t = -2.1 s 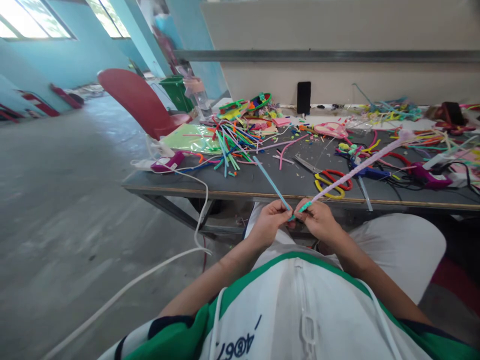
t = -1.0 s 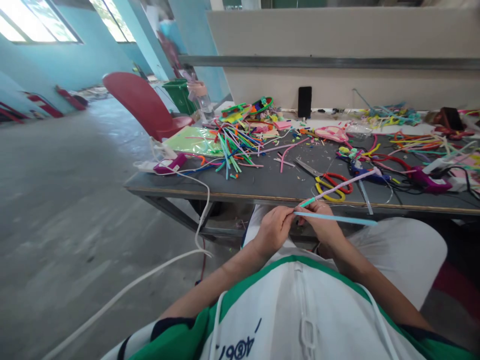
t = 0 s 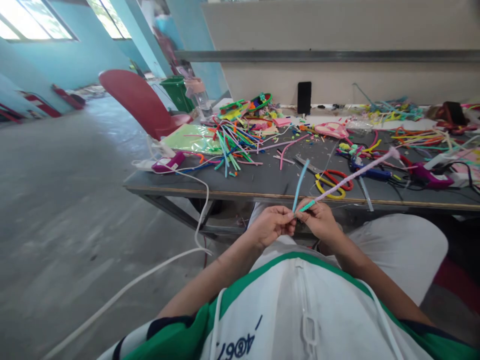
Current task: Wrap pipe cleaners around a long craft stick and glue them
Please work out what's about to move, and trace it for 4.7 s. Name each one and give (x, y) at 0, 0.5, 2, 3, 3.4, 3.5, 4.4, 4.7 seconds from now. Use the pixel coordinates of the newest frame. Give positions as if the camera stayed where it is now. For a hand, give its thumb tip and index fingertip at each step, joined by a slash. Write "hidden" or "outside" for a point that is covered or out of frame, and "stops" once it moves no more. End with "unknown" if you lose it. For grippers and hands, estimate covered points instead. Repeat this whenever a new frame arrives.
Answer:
long craft stick wrapped in pink and green: (347, 180) (340, 173) (346, 179) (347, 180) (336, 171) (336, 173) (317, 155) (292, 149)
light blue pipe cleaner: (299, 185) (294, 174) (294, 182) (314, 181) (328, 198) (333, 196) (266, 188) (273, 184)
left hand: (297, 216)/(293, 219) (295, 208)/(293, 210) (294, 210)/(292, 212) (289, 211)/(292, 210) (293, 211)/(299, 205) (296, 212)/(303, 204) (296, 200)/(293, 199) (301, 203)/(297, 201)
right hand: (296, 213)/(297, 215) (298, 208)/(297, 203) (297, 208)/(298, 210) (296, 207)/(295, 208) (301, 203)/(301, 205) (302, 203)/(301, 205) (297, 211)/(302, 204) (300, 205)/(304, 205)

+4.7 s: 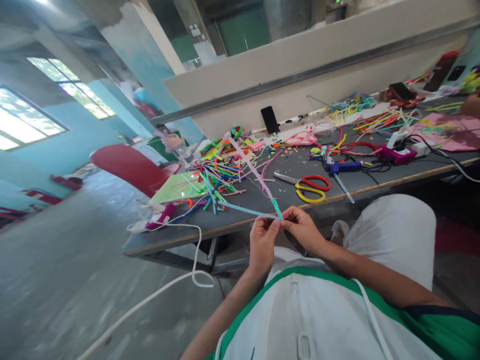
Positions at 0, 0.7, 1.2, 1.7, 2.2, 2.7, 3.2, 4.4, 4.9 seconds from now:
long craft stick wrapped in pink and green: (257, 175) (261, 169) (252, 170) (267, 177) (270, 175) (269, 176) (258, 178) (262, 194) (254, 188)
light blue pipe cleaner: (249, 211) (254, 207) (248, 219) (249, 217) (243, 217) (243, 225) (256, 252) (237, 231) (243, 223)
left hand: (278, 221)/(276, 219) (281, 215)/(279, 218) (280, 217)/(276, 218) (281, 224)/(275, 225) (278, 224)/(273, 223) (277, 223)/(273, 227) (284, 229)/(285, 229) (276, 229)/(272, 232) (276, 228)/(272, 229)
right hand: (278, 222)/(284, 220) (281, 221)/(285, 223) (283, 221)/(284, 224) (288, 230)/(285, 232) (274, 231)/(279, 236) (280, 227)/(282, 234) (282, 226)/(284, 232) (279, 232)/(277, 239) (277, 231)/(281, 241)

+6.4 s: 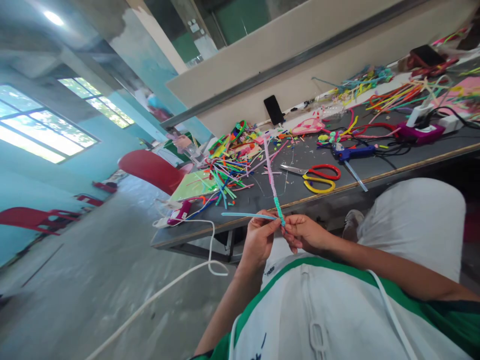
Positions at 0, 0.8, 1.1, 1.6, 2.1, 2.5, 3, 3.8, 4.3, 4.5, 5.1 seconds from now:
long craft stick wrapped in pink and green: (271, 180) (264, 179) (260, 178) (256, 186) (262, 175) (271, 181) (270, 186) (264, 183) (256, 181) (258, 179) (271, 186)
light blue pipe cleaner: (250, 215) (250, 216) (251, 214) (253, 219) (253, 226) (251, 218) (254, 220) (255, 219) (255, 224) (255, 226) (256, 220)

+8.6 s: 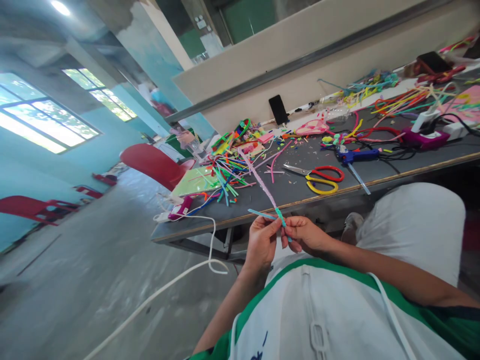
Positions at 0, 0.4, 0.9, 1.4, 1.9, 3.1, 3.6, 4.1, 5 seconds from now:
long craft stick wrapped in pink and green: (265, 188) (263, 184) (274, 184) (270, 185) (273, 191) (269, 190) (272, 190) (271, 191) (276, 187)

